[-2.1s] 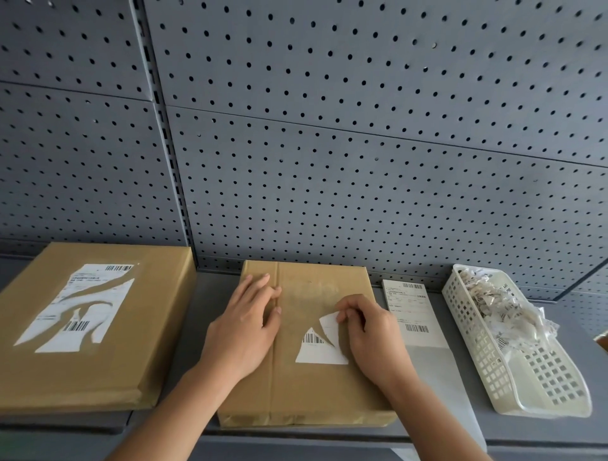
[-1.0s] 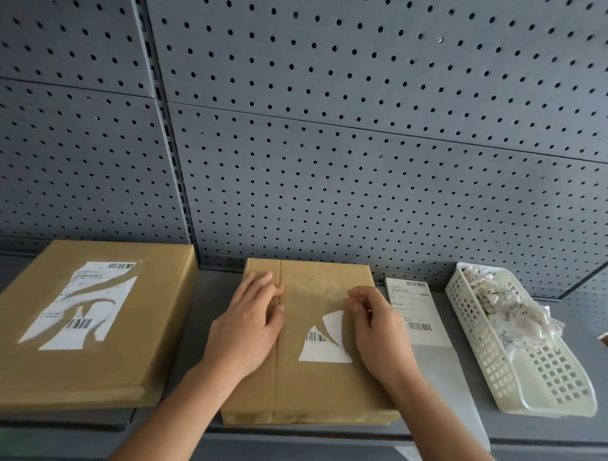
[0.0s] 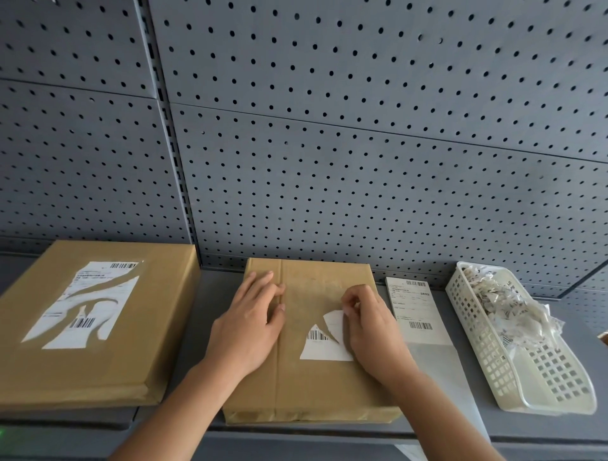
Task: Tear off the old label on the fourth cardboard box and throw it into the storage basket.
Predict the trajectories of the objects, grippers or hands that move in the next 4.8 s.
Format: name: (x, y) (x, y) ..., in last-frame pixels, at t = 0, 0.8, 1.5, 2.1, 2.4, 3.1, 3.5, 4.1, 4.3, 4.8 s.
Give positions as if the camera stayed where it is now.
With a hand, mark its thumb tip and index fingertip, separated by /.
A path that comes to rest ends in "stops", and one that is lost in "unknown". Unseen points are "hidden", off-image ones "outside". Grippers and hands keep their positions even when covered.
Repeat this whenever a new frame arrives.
small white label scrap: (334, 324) (336, 329) (404, 308) (506, 326) (547, 327) (541, 329) hidden hidden hidden hidden
right hand: (351, 307)/(345, 306) (351, 317)/(344, 315) (419, 309)/(412, 305) (502, 322)/(505, 318) (545, 327)/(552, 320) (536, 335)/(526, 328) (553, 331)/(533, 320) (490, 312)/(476, 298) (466, 304)/(452, 291) (398, 303)/(385, 289)

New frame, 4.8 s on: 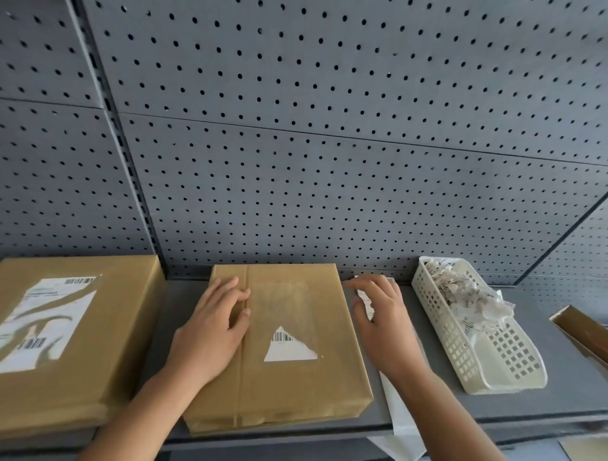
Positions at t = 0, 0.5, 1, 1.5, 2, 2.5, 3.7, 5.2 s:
right hand: (358, 299)/(345, 286) (303, 320)/(289, 318) (292, 325)/(278, 329) (294, 329)/(282, 327) (290, 332)/(278, 332) (285, 334)/(278, 328) (286, 334)/(277, 324) (296, 332)/(273, 338)

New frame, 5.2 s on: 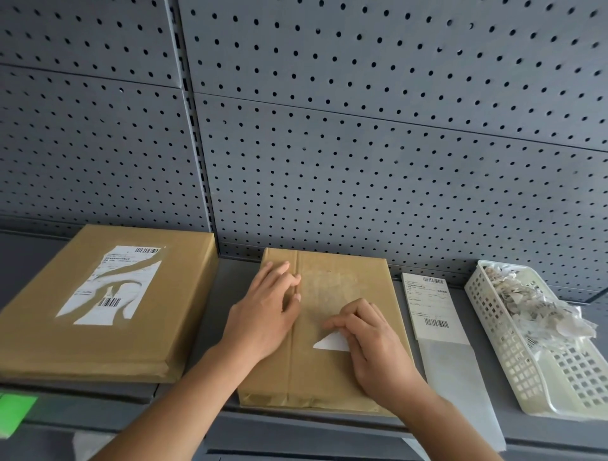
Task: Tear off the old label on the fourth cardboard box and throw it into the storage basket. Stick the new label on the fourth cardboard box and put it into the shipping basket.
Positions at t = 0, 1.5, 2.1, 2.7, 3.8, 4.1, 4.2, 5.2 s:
triangular label scrap with barcode: (333, 341) (540, 319) (557, 325) (572, 322) hidden hidden hidden hidden
new white shipping label: (432, 307) (432, 307) (432, 307) (432, 307) (437, 305) (464, 297) (469, 297) (496, 318)
long strip of labels on backing paper: (452, 367) (452, 367) (452, 367) (452, 367) (451, 391) (475, 386) (481, 387) (501, 422)
left hand: (296, 291)/(301, 280) (298, 292)/(301, 277) (299, 294)/(306, 282) (302, 293)/(310, 285) (328, 304)/(334, 295) (420, 327)/(420, 323) (467, 339)/(455, 333) (493, 356)/(509, 358)
right hand: (348, 324)/(324, 326) (559, 318)/(557, 309) (585, 317)/(585, 312) (588, 318)/(582, 307) (451, 353)/(455, 337) (485, 341)/(486, 328) (491, 347)/(494, 334) (502, 357)/(496, 346)

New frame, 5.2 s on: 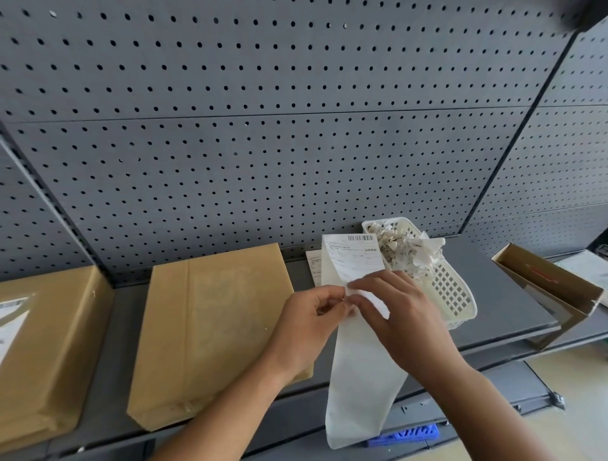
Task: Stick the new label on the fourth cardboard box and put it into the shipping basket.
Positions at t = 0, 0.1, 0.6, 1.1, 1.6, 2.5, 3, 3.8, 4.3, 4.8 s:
new white shipping label: (354, 266) (353, 267) (354, 262) (360, 268) (363, 271) (402, 276) (376, 273) (270, 278) (238, 283) (216, 288)
long strip of labels on backing paper: (361, 350) (362, 350) (364, 347) (366, 345) (362, 344) (342, 353) (344, 311) stops
left hand: (350, 298)/(362, 296) (349, 299)/(361, 297) (347, 296)/(351, 302) (347, 299)/(334, 316) (347, 275)/(343, 285) (329, 304)/(323, 304) (348, 285)/(334, 317) (262, 268)/(276, 268) (224, 277)/(235, 285) (192, 288)/(190, 281)
right hand: (354, 297)/(351, 289) (356, 292)/(352, 290) (371, 281)/(368, 288) (390, 270)/(384, 277) (389, 262)/(384, 270) (446, 239)/(437, 245) (404, 248)/(397, 253) (300, 290)/(291, 286) (266, 272)/(262, 285) (244, 277)/(244, 288)

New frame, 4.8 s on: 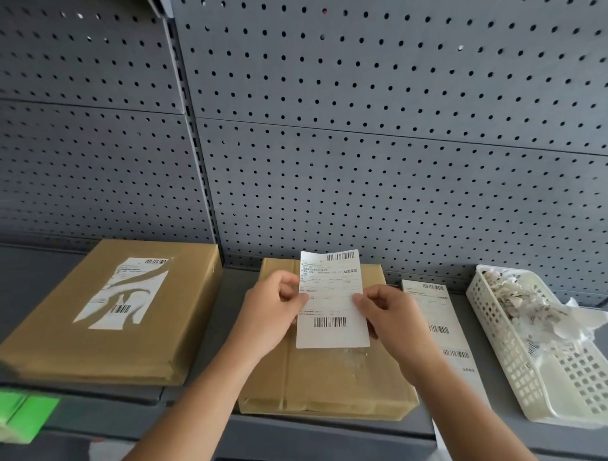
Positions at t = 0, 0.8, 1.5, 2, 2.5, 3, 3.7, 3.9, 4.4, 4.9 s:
new white shipping label: (332, 299) (327, 315) stops
left hand: (306, 292)/(305, 284) (304, 302)/(298, 285) (320, 298)/(322, 268) (308, 295)/(307, 266) (319, 330)/(323, 290) (306, 350)/(308, 300) (309, 379)/(307, 357) (301, 389)/(302, 353) (294, 370)/(294, 332) (310, 349)/(310, 298)
right hand: (357, 295)/(354, 307) (350, 310)/(351, 295) (329, 299)/(323, 278) (346, 302)/(344, 276) (337, 326)/(327, 292) (339, 347)/(343, 312) (321, 382)/(325, 354) (337, 383)/(340, 359) (353, 370)/(356, 341) (354, 352)/(352, 315)

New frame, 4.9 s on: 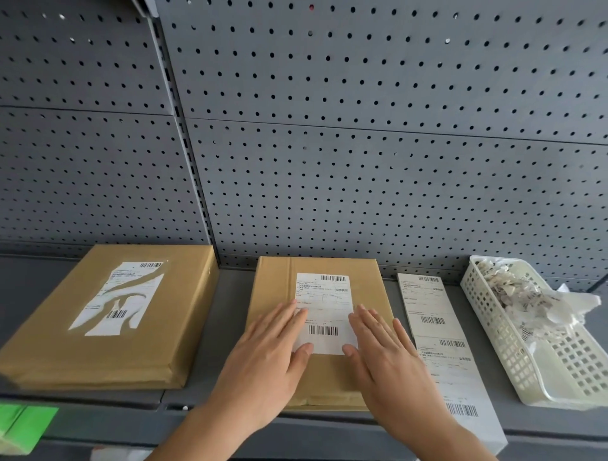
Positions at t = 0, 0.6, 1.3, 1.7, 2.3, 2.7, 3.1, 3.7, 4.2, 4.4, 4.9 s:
flat brown cardboard box: (321, 332) (321, 334) (382, 302) (518, 353) outside outside hidden hidden outside outside outside
new white shipping label: (324, 313) (325, 314) (388, 292) (532, 348) outside outside hidden hidden outside outside outside
left hand: (310, 345)/(307, 295) (280, 346)/(266, 322) (320, 329)/(309, 289) (438, 369)/(421, 306) outside outside outside unknown
right hand: (353, 346)/(350, 310) (374, 356)/(400, 324) (449, 373)/(485, 330) outside outside unknown

